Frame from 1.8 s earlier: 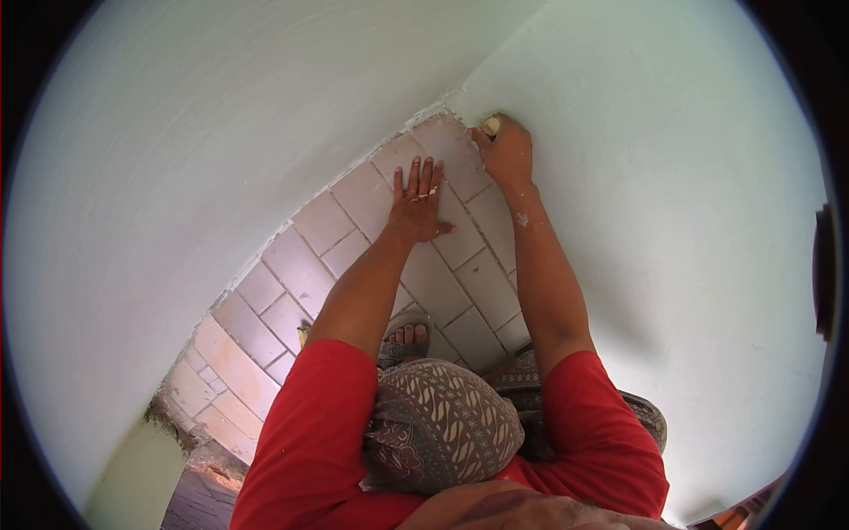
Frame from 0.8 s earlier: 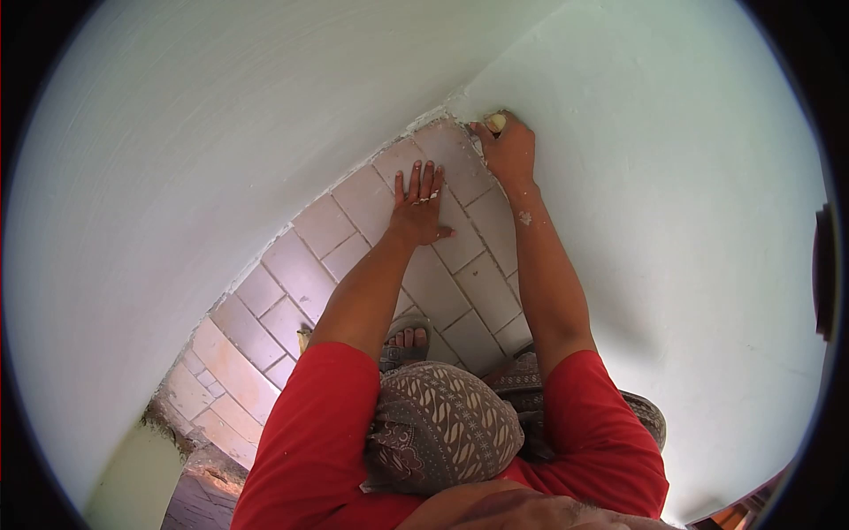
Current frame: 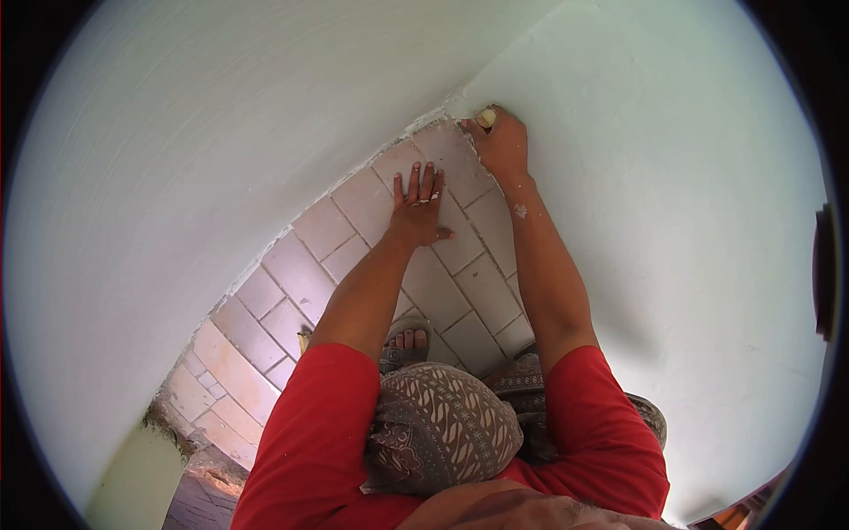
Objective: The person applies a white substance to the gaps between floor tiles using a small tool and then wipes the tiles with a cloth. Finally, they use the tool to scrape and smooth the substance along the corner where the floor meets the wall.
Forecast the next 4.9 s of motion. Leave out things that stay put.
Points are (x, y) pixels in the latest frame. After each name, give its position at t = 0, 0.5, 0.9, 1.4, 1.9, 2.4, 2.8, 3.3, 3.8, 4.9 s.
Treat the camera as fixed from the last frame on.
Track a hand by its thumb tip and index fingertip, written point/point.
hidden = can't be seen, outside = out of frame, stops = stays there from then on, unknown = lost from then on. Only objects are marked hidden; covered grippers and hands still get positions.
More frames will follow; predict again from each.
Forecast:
small putty knife with a wooden handle: (479, 122) (470, 129) (475, 124) (486, 136) (491, 141) (445, 160) (447, 164) (434, 157) (487, 156) (457, 214)
right hand: (464, 123)/(479, 120) (461, 132)/(475, 127) (463, 123)/(478, 119) (473, 139)/(487, 134) (478, 140)/(489, 136) (437, 175)/(443, 159) (441, 179)/(443, 163) (428, 168)/(433, 154) (474, 161)/(483, 150) (456, 236)/(454, 218)

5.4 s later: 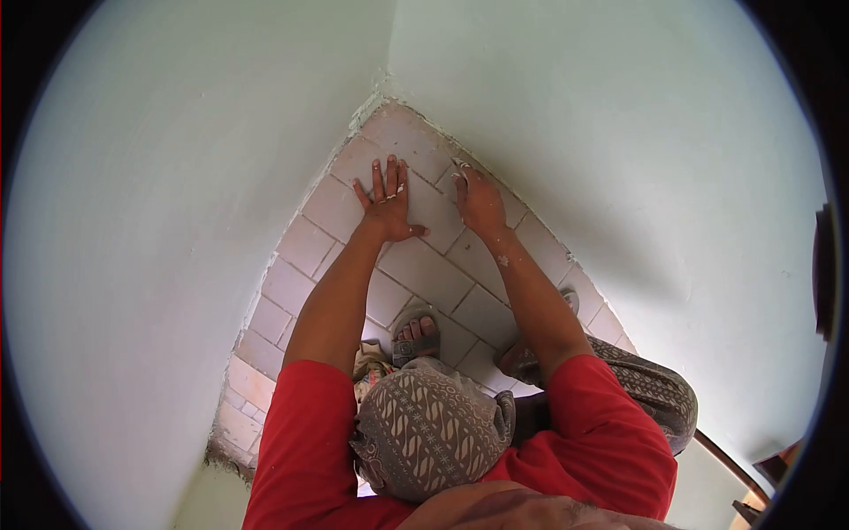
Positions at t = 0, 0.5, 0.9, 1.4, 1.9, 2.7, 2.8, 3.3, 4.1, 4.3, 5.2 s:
small putty knife with a wooden handle: (460, 175) (448, 148) (446, 148) (441, 143) (440, 144) (437, 141) stops
right hand: (457, 181)/(463, 172) (447, 159)/(450, 152) (444, 159)/(452, 154) (440, 152)/(446, 149) (438, 152)/(445, 152) (436, 144)/(444, 146) (431, 144)/(440, 146) (438, 148)/(443, 151) (431, 146)/(438, 144) stops

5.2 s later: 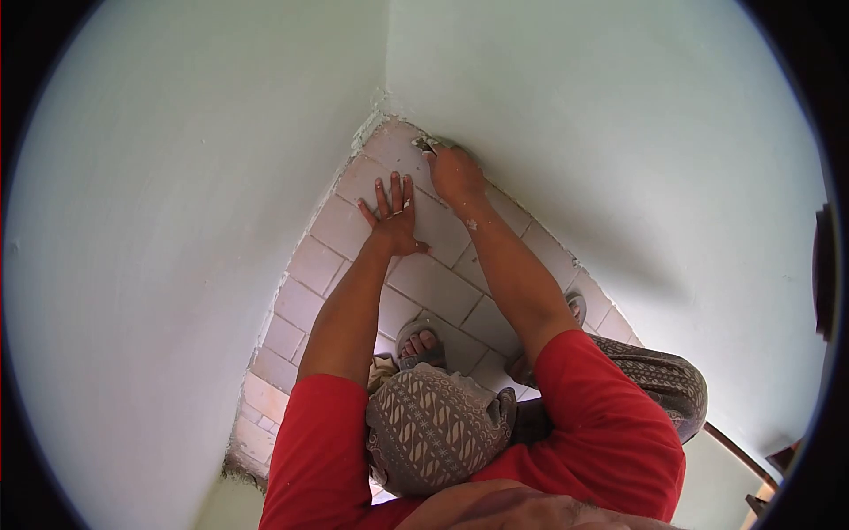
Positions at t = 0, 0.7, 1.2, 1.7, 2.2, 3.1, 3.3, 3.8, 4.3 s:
small putty knife with a wooden handle: (431, 150) (450, 169) (451, 172) (445, 166) (446, 176) (461, 189) (461, 187) (450, 177) (466, 193)
right hand: (429, 158)/(437, 154) (450, 178)/(457, 175) (451, 183)/(458, 178) (443, 176)/(450, 171) (445, 184)/(453, 181) (461, 201)/(467, 192) (462, 200)/(467, 192) (451, 190)/(456, 181) (457, 191)/(467, 187)

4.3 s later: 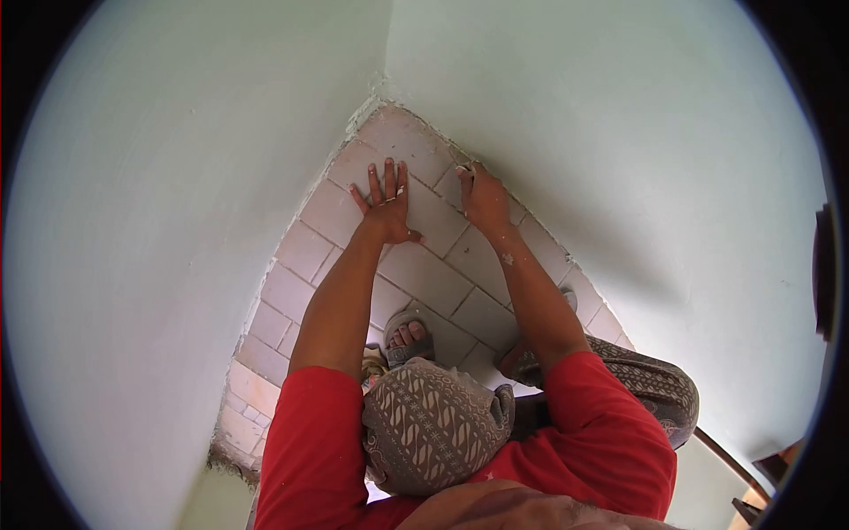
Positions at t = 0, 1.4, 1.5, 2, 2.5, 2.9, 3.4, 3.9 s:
small putty knife with a wooden handle: (467, 176) (444, 130) (443, 129) (436, 126) (432, 123) (422, 118) (412, 110) (403, 106)
right hand: (458, 174)/(468, 170) (450, 131)/(450, 126) (448, 129)/(447, 124) (444, 127)/(441, 121) (439, 133)/(435, 124) (427, 126)/(427, 117) (416, 114)/(416, 103) (412, 97)/(407, 95)

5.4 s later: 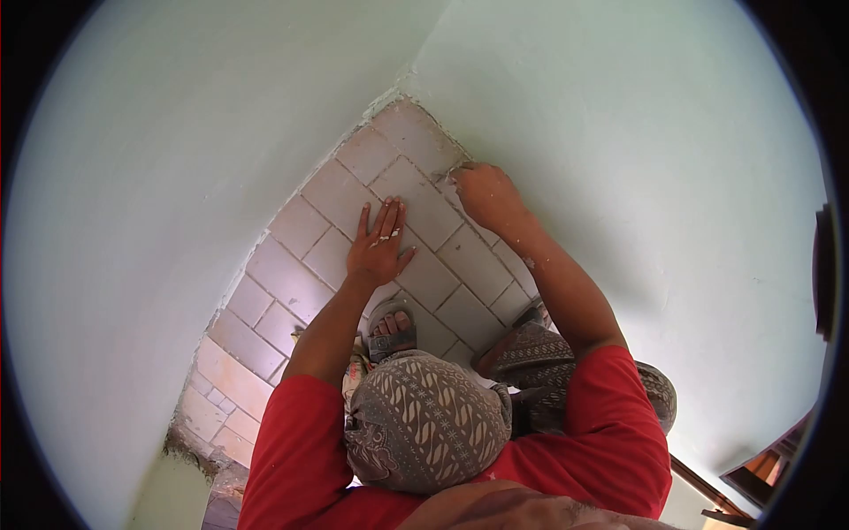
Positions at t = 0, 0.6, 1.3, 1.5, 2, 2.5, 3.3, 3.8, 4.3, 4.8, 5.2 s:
small putty knife with a wooden handle: (454, 176) (422, 129) (410, 164) (417, 109) (453, 148) (459, 211) (467, 188) (464, 177) (459, 172) (455, 183) (452, 173)
right hand: (466, 184)/(455, 180) (428, 147)/(425, 147) (415, 179)/(411, 178) (428, 132)/(420, 128) (465, 176)/(455, 169) (450, 242)/(453, 227) (465, 196)/(471, 188) (460, 188)/(464, 187) (456, 182)/(459, 181) (452, 187)/(456, 184) (448, 179)/(454, 174)

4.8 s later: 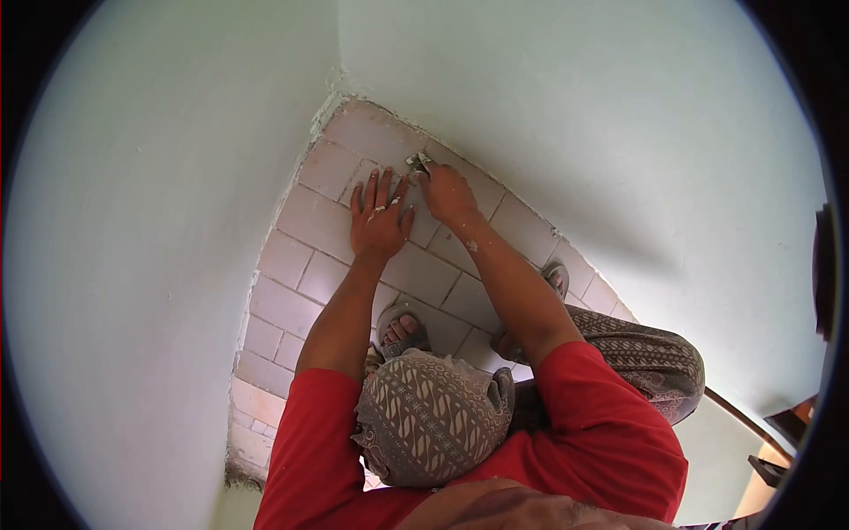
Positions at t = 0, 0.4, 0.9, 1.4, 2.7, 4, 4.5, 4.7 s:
small putty knife with a wooden handle: (424, 168) (419, 159) (418, 155) (418, 157) (471, 193) (512, 235) (516, 221) (521, 225)
right hand: (421, 174)/(427, 169) (415, 167)/(422, 159) (411, 159)/(420, 152) (414, 166)/(421, 156) (463, 197)/(470, 190) (506, 238)/(512, 233) (517, 227)/(522, 222) (516, 227)/(521, 221)

